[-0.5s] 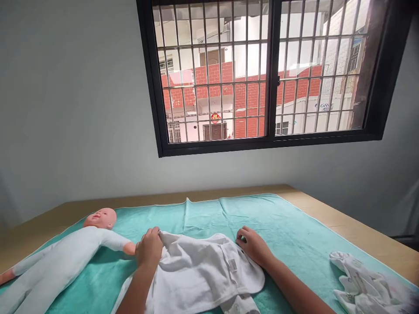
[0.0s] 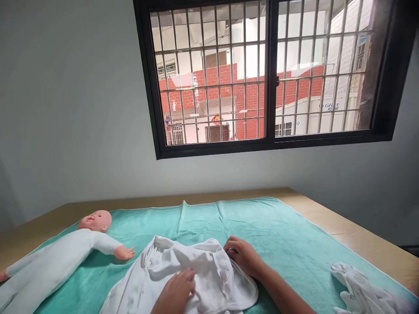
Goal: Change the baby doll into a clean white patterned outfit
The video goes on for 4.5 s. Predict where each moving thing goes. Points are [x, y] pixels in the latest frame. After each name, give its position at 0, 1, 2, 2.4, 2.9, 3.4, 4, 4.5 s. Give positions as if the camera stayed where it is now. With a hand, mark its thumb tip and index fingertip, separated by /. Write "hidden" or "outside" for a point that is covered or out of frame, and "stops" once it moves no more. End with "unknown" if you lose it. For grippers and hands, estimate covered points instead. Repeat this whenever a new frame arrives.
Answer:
white patterned baby shirt: [187, 275] [172, 290] [192, 286] [186, 288] [196, 287] [200, 281] [201, 277] [194, 283]
left hand: [194, 306]/[193, 297] [175, 278]/[178, 286] [179, 290]/[179, 301] [135, 269]/[135, 273] [144, 270]/[149, 250] [163, 277]/[159, 268] [162, 267]/[157, 279] [113, 257]/[115, 257]
right hand: [230, 253]/[224, 257] [216, 294]/[199, 263] [249, 243]/[238, 239] [233, 238]/[231, 240] [224, 234]/[223, 238] [177, 305]/[175, 282] [185, 279]/[188, 268] [180, 290]/[181, 279]

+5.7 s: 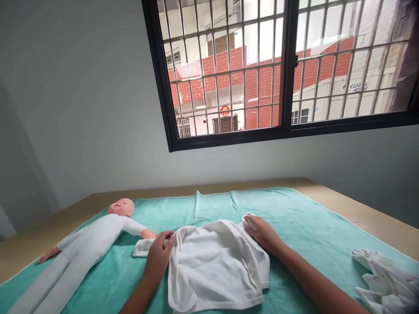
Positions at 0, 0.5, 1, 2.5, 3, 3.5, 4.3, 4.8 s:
white patterned baby shirt: [215, 264] [216, 254] [219, 251] [213, 246] [215, 251] [215, 254] [211, 253] [209, 257]
left hand: [172, 236]/[173, 235] [186, 230]/[184, 233] [184, 219]/[190, 219] [208, 236]/[206, 225] [206, 235]/[206, 227] [210, 308]/[214, 280] [163, 263]/[167, 254] [157, 274]/[172, 260]
right hand: [246, 227]/[242, 222] [259, 216]/[256, 220] [262, 216]/[259, 219] [221, 223]/[217, 221] [219, 237]/[214, 231] [255, 277]/[247, 260] [263, 275]/[256, 278] [260, 282]/[255, 288]

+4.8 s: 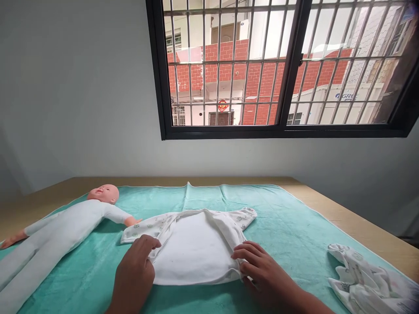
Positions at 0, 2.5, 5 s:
white patterned baby shirt: [196, 247] hidden [178, 231]
baby doll: [67, 227] hidden [199, 219]

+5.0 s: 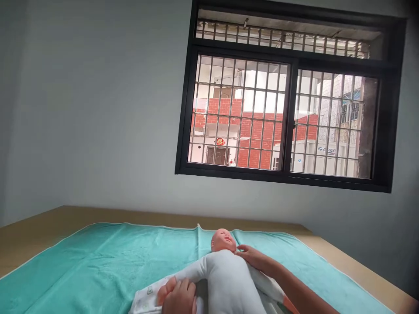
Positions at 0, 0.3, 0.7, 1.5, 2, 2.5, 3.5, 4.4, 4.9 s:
white patterned baby shirt: [200, 298] [198, 299] [190, 300] outside outside outside [195, 312] outside outside
baby doll: [229, 281] [226, 286] [224, 280] [232, 293] [236, 301] [230, 302] [215, 303] [223, 304] [225, 308]
left hand: [188, 296]/[193, 293] [187, 291]/[192, 292] [186, 286]/[188, 281] [179, 263]/[175, 273] [194, 258]/[189, 266] [194, 265]/[189, 264] [204, 258]/[197, 242] outside/[245, 313] [262, 293]/[262, 276]
right hand: [236, 252]/[235, 248] [219, 261]/[211, 248] [193, 278]/[185, 270] [209, 267]/[213, 270] [204, 268]/[200, 259] unknown

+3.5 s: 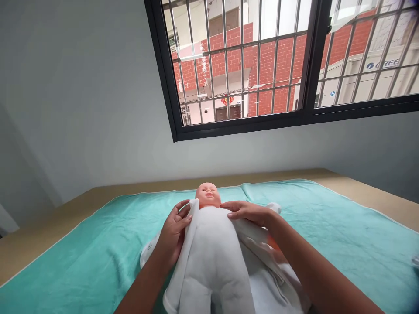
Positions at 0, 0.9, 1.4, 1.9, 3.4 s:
white patterned baby shirt: [190, 257] [219, 260] [249, 279] [253, 272] [240, 245]
left hand: [194, 215]/[190, 202] [230, 264]/[236, 259] [262, 238]/[263, 224] [237, 220]/[242, 218] [226, 228]/[227, 235]
right hand: [228, 219]/[218, 214] [262, 223]/[254, 228] [282, 208]/[259, 224] [253, 241]/[264, 236] [237, 290]/[212, 256]

